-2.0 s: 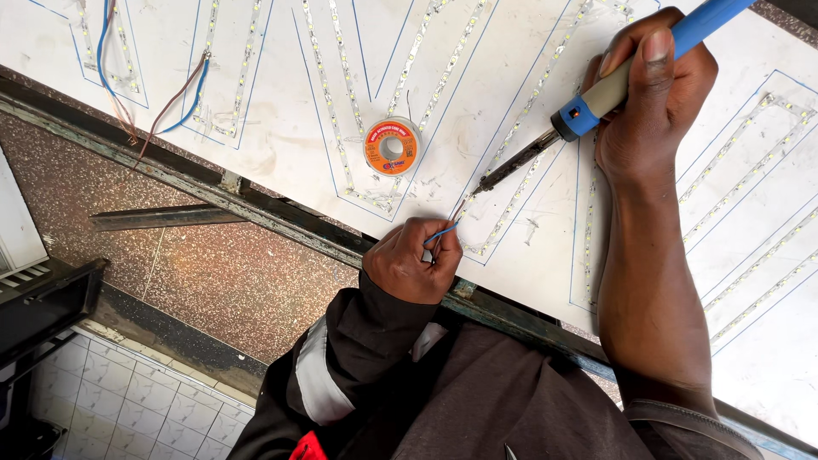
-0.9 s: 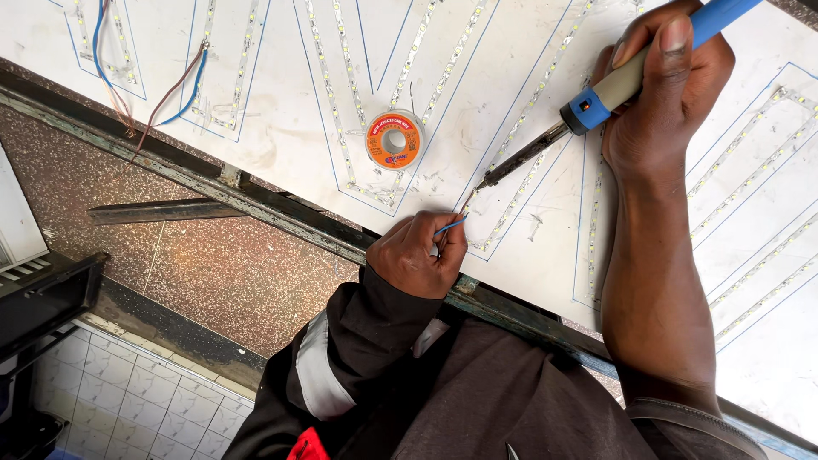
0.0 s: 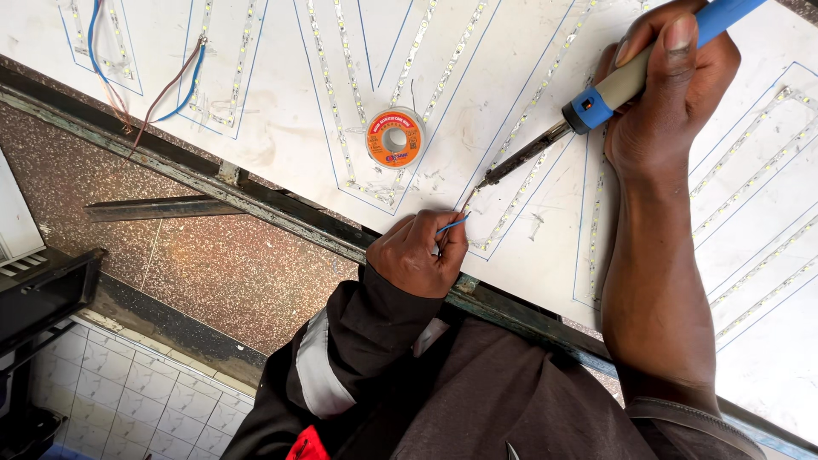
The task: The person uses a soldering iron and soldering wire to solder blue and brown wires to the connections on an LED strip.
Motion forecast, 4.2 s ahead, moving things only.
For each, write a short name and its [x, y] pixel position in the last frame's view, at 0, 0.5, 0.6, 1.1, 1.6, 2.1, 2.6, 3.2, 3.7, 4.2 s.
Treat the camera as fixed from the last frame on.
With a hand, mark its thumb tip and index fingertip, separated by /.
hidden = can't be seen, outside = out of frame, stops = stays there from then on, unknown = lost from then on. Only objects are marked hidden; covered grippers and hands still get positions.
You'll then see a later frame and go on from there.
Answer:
right hand: [679, 22]/[624, 66] [672, 22]/[623, 63] [673, 22]/[619, 68] [674, 22]/[622, 66] [677, 21]/[621, 70] [679, 20]/[626, 74] [678, 22]/[623, 69] [685, 20]/[631, 71] [704, 12]/[664, 51] [708, 15]/[674, 44]

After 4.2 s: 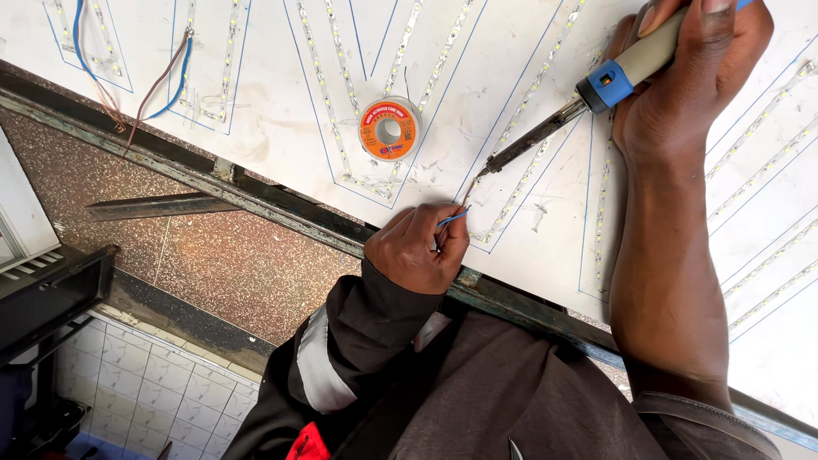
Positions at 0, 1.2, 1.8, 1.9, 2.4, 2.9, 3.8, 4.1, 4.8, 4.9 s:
blue and grey soldering iron: [617, 79] [616, 81] [619, 82] [619, 80] [627, 74] [635, 75] [643, 69] stops
blue wire: [446, 221] [446, 222] [413, 249] [404, 261] [329, 279] [463, 255] [427, 225] [431, 227] [428, 224] [427, 232]
brown wire: [463, 202] [470, 200] [467, 222] [460, 234] [521, 316] stops
left hand: [455, 217]/[455, 207] [448, 216]/[455, 210] [426, 241]/[422, 235] [416, 252]/[412, 246] [351, 290]/[348, 279] [458, 262]/[470, 239] [423, 227]/[430, 207] [426, 227]/[438, 210] [429, 231]/[440, 209] [436, 234]/[444, 199]
right hand: outside/[682, 20] outside/[674, 35] outside/[645, 41] outside/[647, 38] outside/[647, 39] outside/[672, 26] outside/[668, 30] outside/[674, 25] outside/[667, 33] outside/[668, 30]

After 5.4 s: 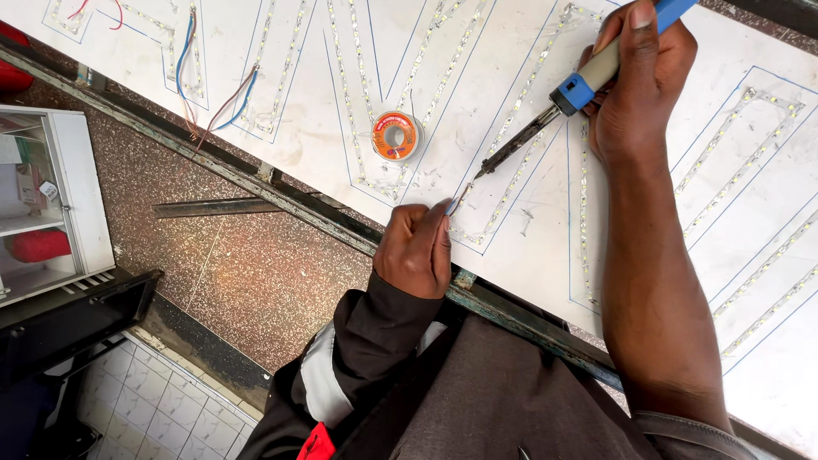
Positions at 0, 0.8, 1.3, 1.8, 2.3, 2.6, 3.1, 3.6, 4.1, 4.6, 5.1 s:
blue and grey soldering iron: [583, 86] [577, 87] [568, 93] [560, 95] stops
blue wire: [446, 215] [460, 207] [459, 203] [456, 204] [456, 203] [456, 204] [457, 203] [456, 203] [456, 203] stops
left hand: [440, 224]/[441, 204] [463, 205]/[451, 223] [463, 204]/[446, 228] [463, 202]/[446, 229] [461, 201]/[444, 228] stops
right hand: [642, 4]/[602, 54] [632, 6]/[597, 57] [610, 11]/[582, 62] [602, 12]/[574, 70] stops

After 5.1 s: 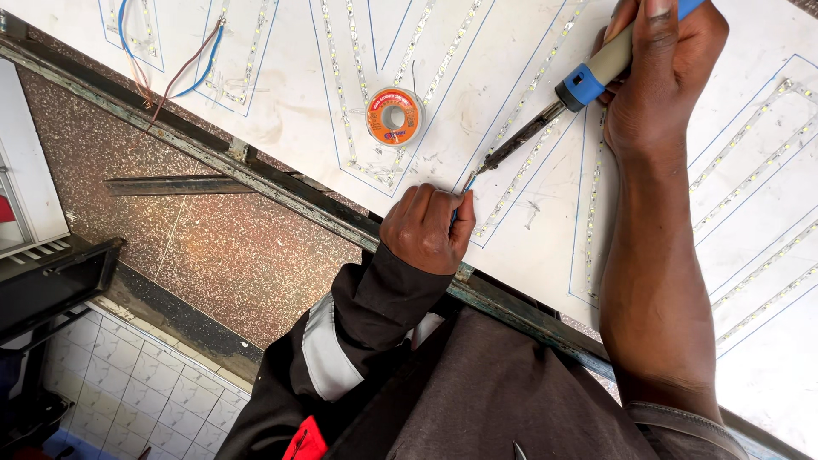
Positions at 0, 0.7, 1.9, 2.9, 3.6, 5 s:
blue and grey soldering iron: [592, 79] [592, 78] [594, 79] [622, 70] [591, 80] [592, 79]
right hand: outside/[610, 55] outside/[614, 59] outside/[613, 55] outside/[682, 13] outside/[610, 56] outside/[613, 54]

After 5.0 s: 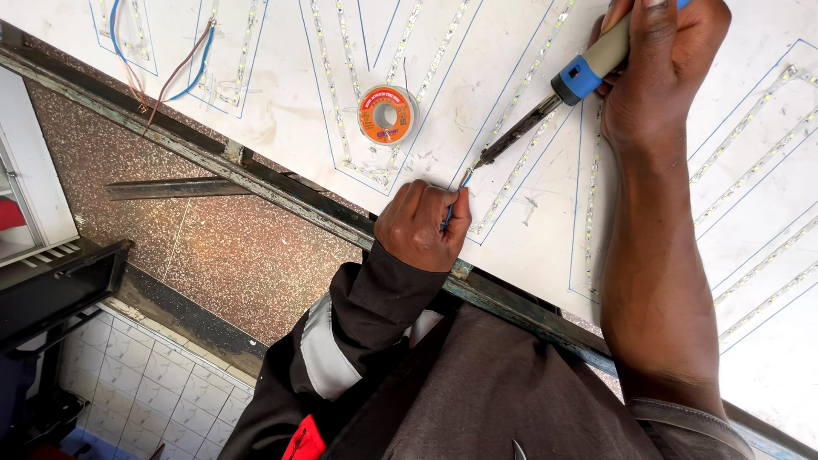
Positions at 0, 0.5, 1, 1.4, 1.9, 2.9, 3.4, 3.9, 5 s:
blue and grey soldering iron: [588, 72] [597, 67] [626, 56] [662, 42] [657, 53] [656, 54] [658, 50] [661, 47] [687, 61]
blue wire: [451, 211] [449, 212] [451, 213] [452, 217] [452, 218] [455, 217] [450, 214] [438, 245] [460, 237]
left hand: [460, 187]/[448, 209] [460, 189]/[448, 208] [463, 189]/[449, 211] [467, 191]/[451, 215] [464, 194]/[453, 212] [466, 196]/[450, 222] [449, 228]/[437, 239] [416, 296]/[411, 295] [351, 250]/[352, 250]
right hand: outside/[609, 45] outside/[618, 46] outside/[672, 10] outside outside/[685, 11] outside/[680, 15] outside/[687, 13] outside/[692, 9] outside/[712, 31]

